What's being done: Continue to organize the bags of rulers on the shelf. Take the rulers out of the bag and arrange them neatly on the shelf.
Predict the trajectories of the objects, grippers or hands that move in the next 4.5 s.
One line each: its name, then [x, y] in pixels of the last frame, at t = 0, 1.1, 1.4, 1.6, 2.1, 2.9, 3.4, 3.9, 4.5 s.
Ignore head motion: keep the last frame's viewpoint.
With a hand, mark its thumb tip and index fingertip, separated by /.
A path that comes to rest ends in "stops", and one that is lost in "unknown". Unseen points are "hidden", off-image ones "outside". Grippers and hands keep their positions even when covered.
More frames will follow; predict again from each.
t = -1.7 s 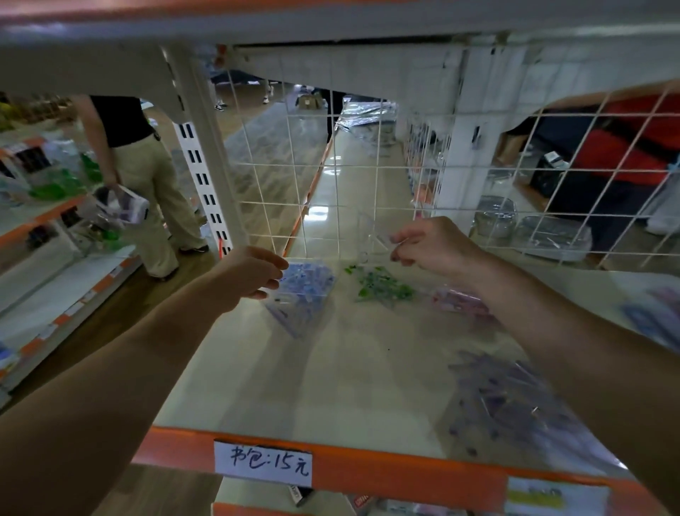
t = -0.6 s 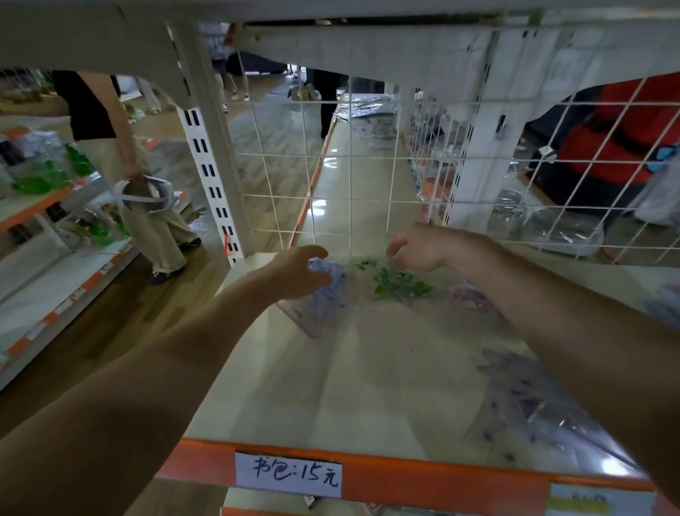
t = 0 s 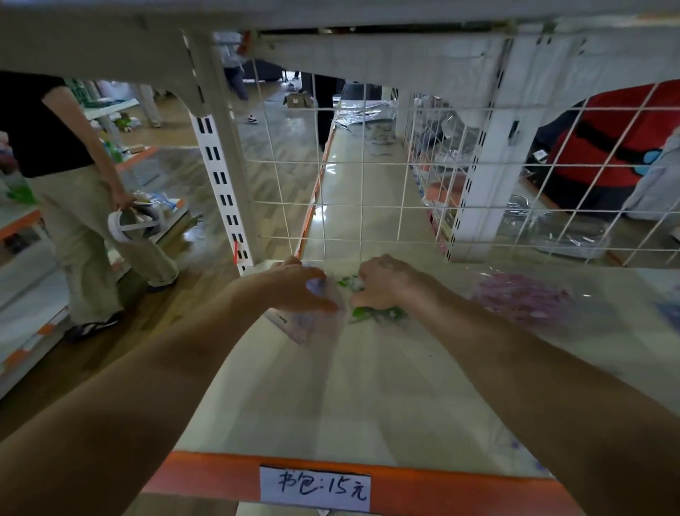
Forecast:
green-patterned ruler packets: [374, 302] [409, 312] [409, 312] [409, 312] [405, 306] [373, 298] [352, 290] stops
purple triangle ruler packets: [521, 447] [557, 411] [433, 401] [407, 403] [422, 417] stops
pink-patterned ruler packets: [521, 297] [521, 297] [521, 297] [521, 297] [503, 297] [433, 281] [456, 283] stops
bundle of blue and purple rulers: [671, 311] [671, 311] [671, 311] [671, 311] [671, 311] [671, 311] [671, 311] [671, 311] outside
left hand: [338, 306]/[330, 277] [573, 454]/[554, 409] [438, 456]/[419, 356] [399, 446]/[377, 342] [425, 339]/[399, 277] [381, 303]/[374, 283] [500, 411]/[457, 394] [494, 376]/[477, 321] outside
right hand: [351, 301]/[369, 281] [603, 460]/[573, 395] [477, 453]/[452, 388] [448, 440]/[415, 349] [543, 358]/[499, 282] [454, 325]/[440, 276] [473, 379]/[469, 368] [503, 376]/[486, 350] outside

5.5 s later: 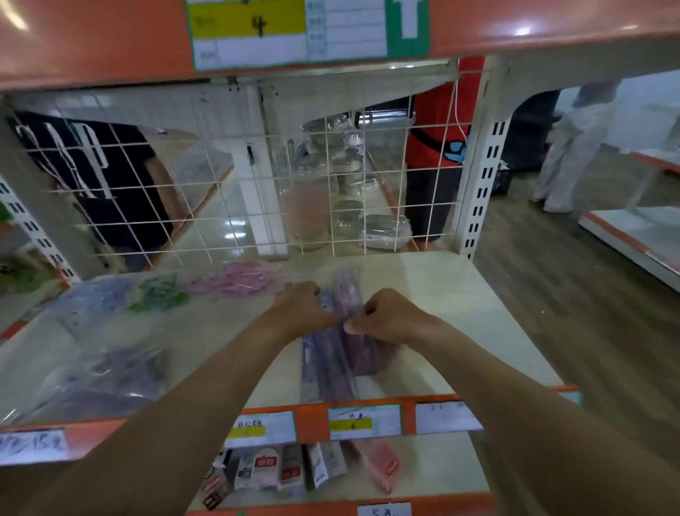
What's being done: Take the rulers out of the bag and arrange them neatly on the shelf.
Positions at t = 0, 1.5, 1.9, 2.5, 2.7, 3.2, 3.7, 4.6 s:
bundle of blue and purple rulers: [335, 340] [333, 372] stops
stack of pink and clear rulers: [356, 325] [362, 318] [362, 319] [361, 318] [362, 319] [404, 302] [412, 295] [383, 295]
light blue patterned ruler: hidden [391, 266] [423, 262] [485, 281] [489, 283] [526, 259] stops
clear purple-marked ruler: hidden hidden hidden hidden hidden hidden [549, 258] [482, 286]
left hand: [347, 321]/[321, 299] [376, 301]/[386, 292] [373, 294]/[386, 294] [357, 290]/[386, 296] [361, 288]/[388, 297] [415, 278]/[424, 278] [420, 275]/[427, 271] [392, 278]/[398, 276]
right hand: [344, 327]/[364, 328] [407, 301]/[398, 290] [420, 294]/[412, 294] [476, 292]/[478, 298] [478, 295]/[487, 299] [443, 279]/[450, 297] [443, 288]/[441, 293] [428, 303]/[425, 302]

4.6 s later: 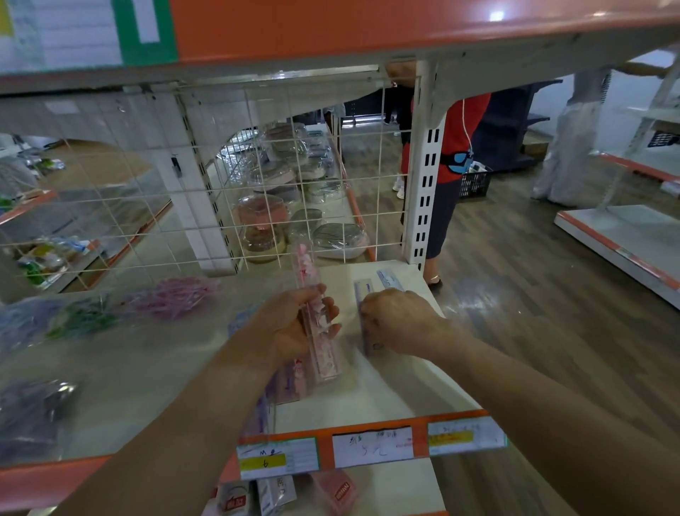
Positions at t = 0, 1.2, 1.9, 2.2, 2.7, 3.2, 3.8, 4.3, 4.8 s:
stack of pink and clear rulers: [316, 314] [327, 312] [334, 311] [332, 308] [289, 326] [273, 331] [279, 329] [287, 314] [303, 305]
light blue patterned ruler: [391, 283] [391, 283] [409, 297] [386, 296] stops
clear purple-marked ruler: [368, 315] [375, 310] [362, 330] stops
pink patterned ruler: hidden hidden hidden [351, 303] [355, 305] [334, 322] [324, 337] [315, 340] [315, 340]
left hand: [326, 294]/[331, 292] [334, 293]/[344, 292] [338, 292]/[351, 292] [347, 297]/[352, 288] [297, 299]/[303, 294] [276, 307]/[286, 303] [283, 301]/[291, 299] [293, 291]/[305, 288] [312, 290]/[316, 278]
right hand: [369, 319]/[368, 317] [364, 340]/[367, 323] [398, 322]/[399, 307] [344, 300]/[362, 325] [372, 315]/[365, 311] [347, 326]/[350, 327] [319, 298]/[332, 305] [295, 312]/[290, 316] [307, 294]/[318, 287]

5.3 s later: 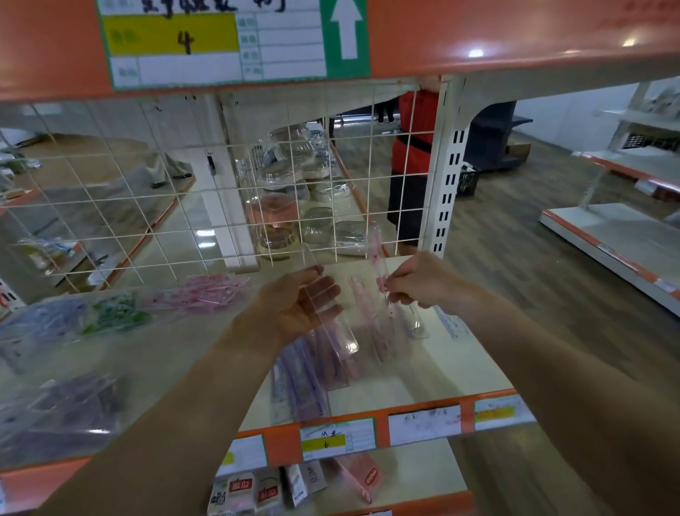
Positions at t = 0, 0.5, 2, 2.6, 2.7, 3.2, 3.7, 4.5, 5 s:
pink ruler with red print: [384, 282] [371, 306] hidden hidden hidden hidden hidden hidden hidden
clear ruler in sleeve: hidden hidden [426, 289] [401, 286] [404, 290] [407, 297] [406, 304] hidden hidden
pink ruler in sleeve: hidden hidden hidden hidden hidden hidden [337, 348] [328, 336] [329, 341]
left hand: [325, 278]/[329, 274] [323, 284]/[332, 281] [383, 274]/[381, 273] [403, 272]/[405, 275] [407, 277]/[406, 275] [378, 275]/[379, 275] [342, 280]/[343, 279] [306, 305]/[307, 304] [290, 313]/[288, 303]
right hand: [387, 284]/[387, 294] [386, 303]/[392, 305] [432, 284]/[435, 295] [395, 275]/[408, 285] [395, 273]/[410, 277] [404, 291]/[430, 287] [393, 295]/[416, 287] [321, 336]/[339, 324] [317, 329]/[323, 339]

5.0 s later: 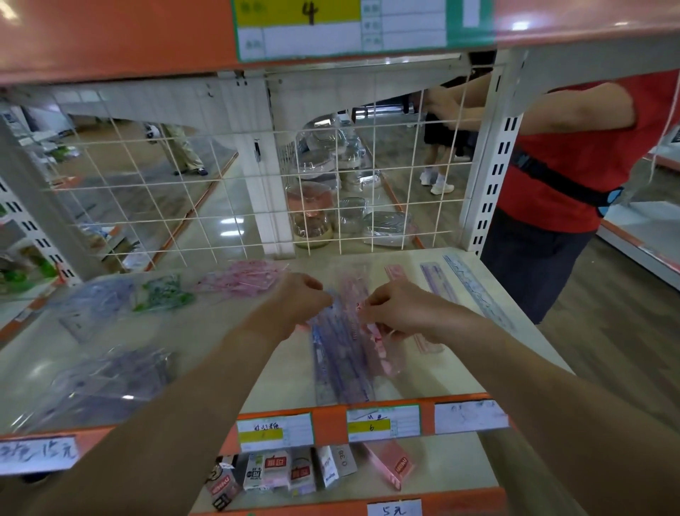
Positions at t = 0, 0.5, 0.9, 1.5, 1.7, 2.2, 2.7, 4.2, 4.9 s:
pink ruler in sleeve: [372, 328] [359, 316] [379, 306] [413, 305] [413, 305] [413, 307] hidden hidden hidden
transparent packaged ruler: hidden hidden hidden hidden hidden hidden hidden [392, 301] [472, 282]
left hand: [332, 299]/[329, 290] [346, 292]/[344, 282] [366, 281]/[369, 274] [389, 283]/[391, 282] [381, 287]/[383, 286] [400, 266]/[401, 273] [364, 256]/[361, 264] [370, 278]/[383, 273] [420, 258]/[426, 254]
right hand: [360, 315]/[366, 326] [350, 300]/[343, 304] [367, 283]/[384, 272] [422, 276]/[423, 285] [426, 285]/[433, 292] [423, 285]/[420, 288] [394, 289]/[389, 292] [398, 278]/[391, 277] [469, 262]/[467, 264]

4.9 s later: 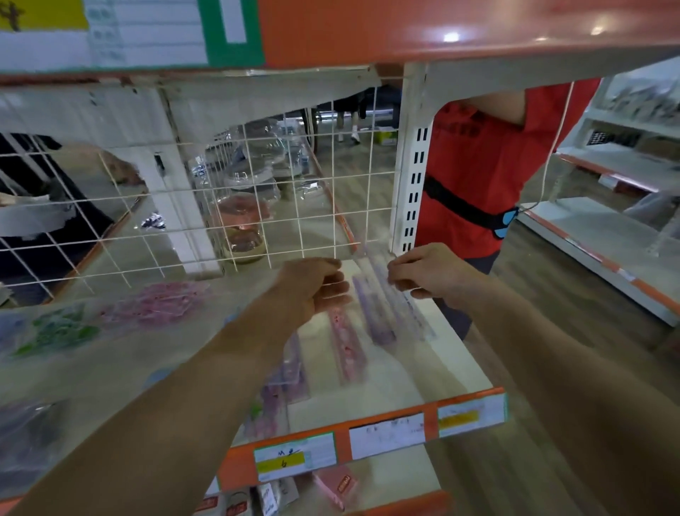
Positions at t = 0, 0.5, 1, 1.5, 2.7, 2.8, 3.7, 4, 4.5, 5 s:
transparent packaged ruler: [393, 293] [387, 299] [375, 306] hidden hidden hidden hidden hidden hidden hidden
clear ruler with blue print: hidden hidden hidden hidden [249, 306] [254, 301] [345, 269] [341, 275] [346, 270] [359, 273]
left hand: [340, 272]/[345, 268] [335, 279]/[340, 276] [341, 281]/[344, 279] [302, 282]/[303, 284] [225, 309]/[222, 311] [240, 303]/[242, 305] [346, 277]/[349, 273] [341, 282]/[346, 276] [346, 278]/[351, 273] [359, 279]/[362, 276]
right hand: [389, 274]/[387, 275] [392, 292]/[391, 301] [357, 280]/[373, 292] [334, 298]/[348, 291] [279, 330]/[277, 333] [282, 333]/[277, 331] [385, 303]/[375, 291] [410, 312]/[429, 322] [434, 311]/[424, 300] [421, 316]/[423, 312]

